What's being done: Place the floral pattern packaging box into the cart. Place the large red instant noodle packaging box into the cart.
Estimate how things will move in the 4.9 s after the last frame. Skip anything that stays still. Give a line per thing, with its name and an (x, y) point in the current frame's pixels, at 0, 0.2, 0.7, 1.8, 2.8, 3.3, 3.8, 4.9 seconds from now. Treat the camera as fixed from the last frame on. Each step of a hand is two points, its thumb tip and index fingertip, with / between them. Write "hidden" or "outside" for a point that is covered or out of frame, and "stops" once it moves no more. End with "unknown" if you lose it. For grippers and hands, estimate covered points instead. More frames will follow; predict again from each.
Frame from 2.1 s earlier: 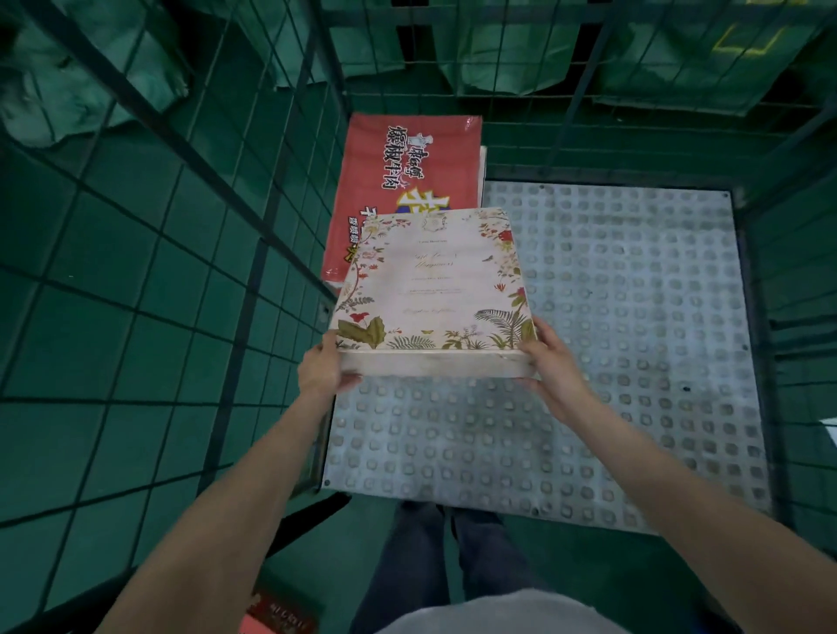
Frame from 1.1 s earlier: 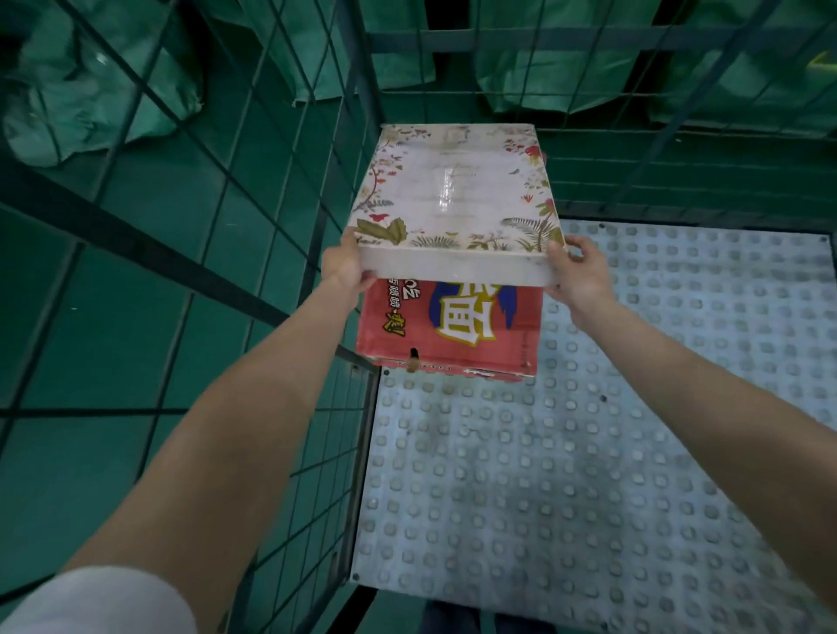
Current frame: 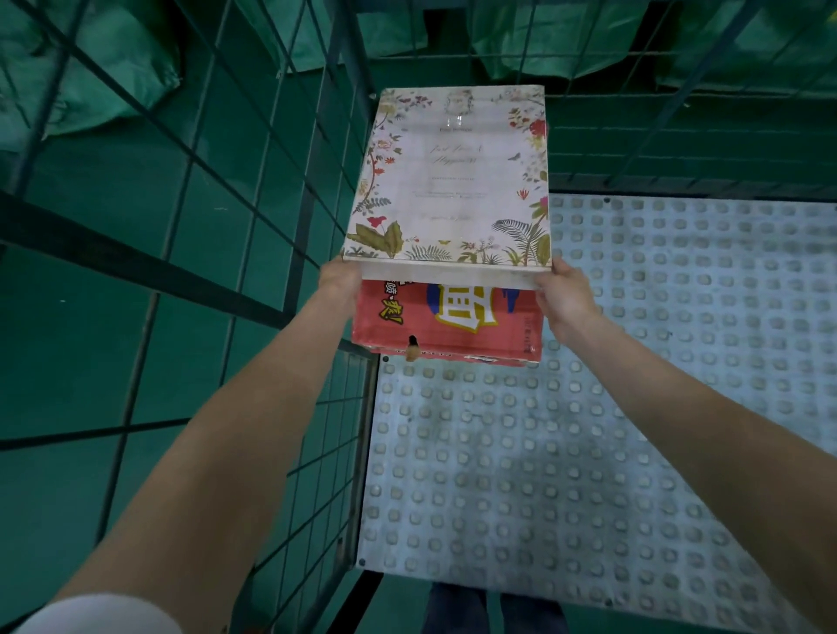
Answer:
left hand: (348, 273)/(359, 260) (348, 277)/(352, 267) (395, 332)/(408, 327) outside outside outside outside outside
right hand: (537, 289)/(527, 261) (533, 295)/(522, 264) (535, 348)/(524, 342) outside outside outside outside outside

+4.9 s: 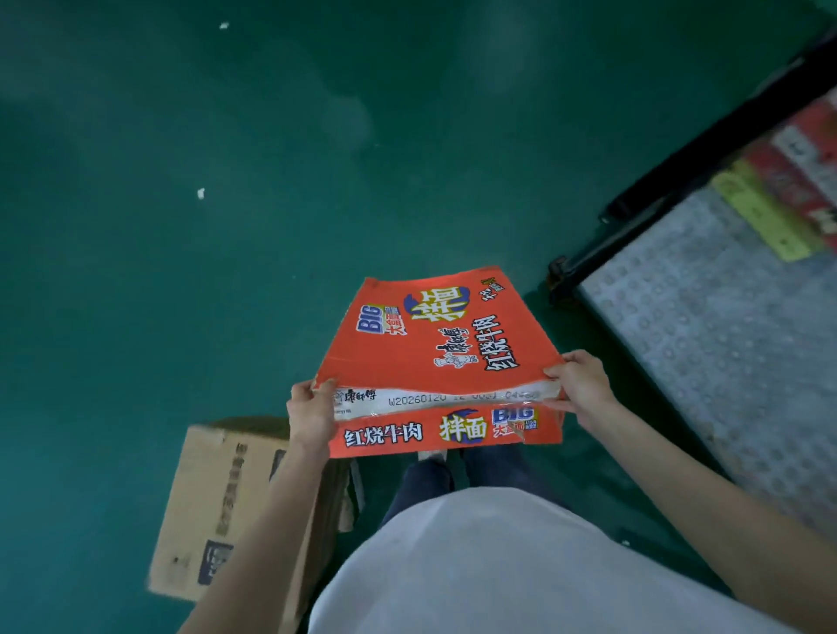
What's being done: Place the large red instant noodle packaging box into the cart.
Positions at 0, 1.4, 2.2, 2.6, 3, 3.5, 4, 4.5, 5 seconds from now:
large red instant noodle box: (439, 353) (762, 435) outside outside outside outside outside stops
left hand: (330, 381)/(325, 386) (790, 376)/(753, 363) outside outside outside outside outside outside outside
right hand: (547, 369)/(551, 364) outside outside outside outside outside outside outside outside

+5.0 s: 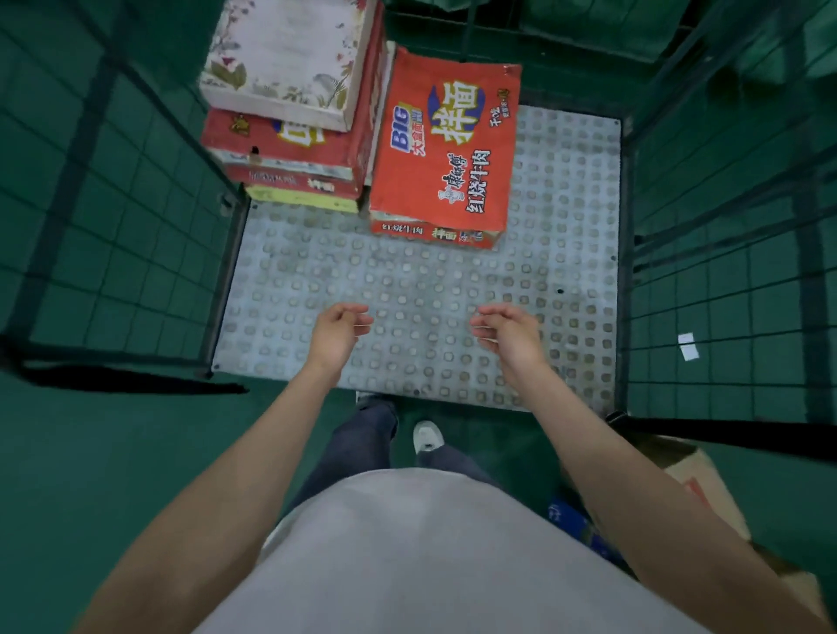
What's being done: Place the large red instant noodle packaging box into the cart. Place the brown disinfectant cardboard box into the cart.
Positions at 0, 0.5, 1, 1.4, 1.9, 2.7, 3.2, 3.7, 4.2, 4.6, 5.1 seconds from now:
brown FIFO disinfectant cardboard box: hidden outside outside outside outside outside outside outside outside outside (186, 627)
left hand: (348, 314)/(365, 310) (321, 453)/(336, 442) outside/(257, 625) outside outside outside outside outside outside outside outside
right hand: (485, 322)/(478, 314) (459, 403)/(448, 399) (374, 515)/(361, 522) outside outside outside outside outside outside outside outside

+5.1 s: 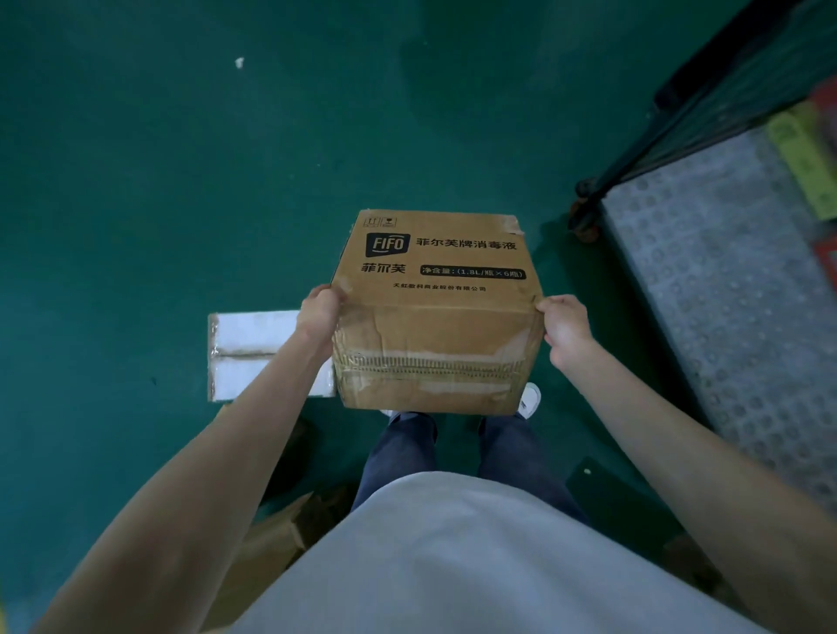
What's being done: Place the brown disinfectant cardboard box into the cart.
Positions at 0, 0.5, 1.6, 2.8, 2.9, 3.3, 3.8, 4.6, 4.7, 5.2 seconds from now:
brown FIFO disinfectant cardboard box: (437, 303) (579, 308) outside outside outside outside outside (803, 228) (788, 211) (758, 187)
left hand: (339, 301)/(343, 290) (548, 261)/(541, 260) outside outside outside outside outside outside/(826, 150) outside/(814, 127) (800, 96)/(781, 90)
right hand: (543, 305)/(540, 302) (732, 350)/(728, 348) outside outside outside outside outside outside outside (833, 226)/outside

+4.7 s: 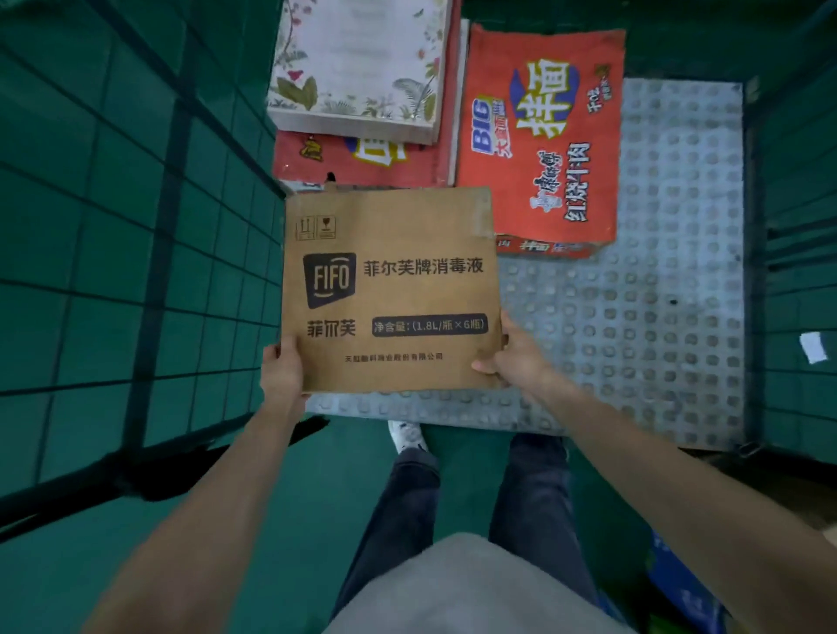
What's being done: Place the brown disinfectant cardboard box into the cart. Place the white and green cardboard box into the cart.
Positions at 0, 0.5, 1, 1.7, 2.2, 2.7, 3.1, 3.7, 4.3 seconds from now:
brown FIFO disinfectant cardboard box: (391, 290) (365, 267) (368, 268) (355, 249) stops
left hand: (287, 334)/(290, 345) (263, 302)/(253, 298) (268, 307)/(247, 291) (318, 389)/(335, 376) (385, 554)/(392, 534) outside outside outside outside
right hand: (472, 366)/(484, 313) (407, 340)/(435, 293) (409, 336)/(432, 292) (453, 368)/(446, 361) (502, 439)/(489, 446) (440, 586)/(434, 599) outside outside outside

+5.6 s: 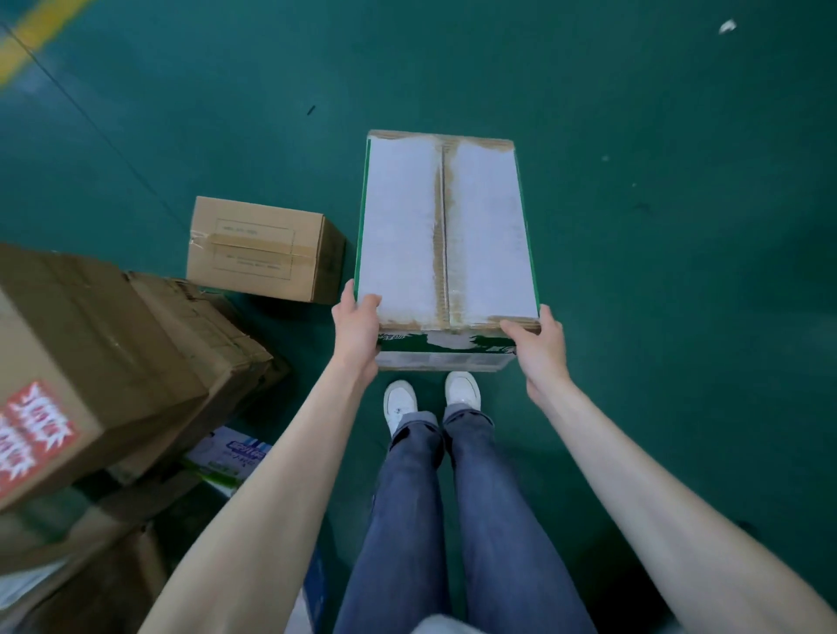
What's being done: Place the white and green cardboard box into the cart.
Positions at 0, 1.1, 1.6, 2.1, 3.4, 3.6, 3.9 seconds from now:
white and green cardboard box: (445, 246) (499, 309) (616, 526) outside outside outside outside
left hand: (373, 299)/(361, 280) (357, 385)/(339, 314) (527, 589)/(549, 488) outside outside outside outside
right hand: (507, 319)/(545, 302) (579, 462)/(638, 439) outside outside outside outside outside

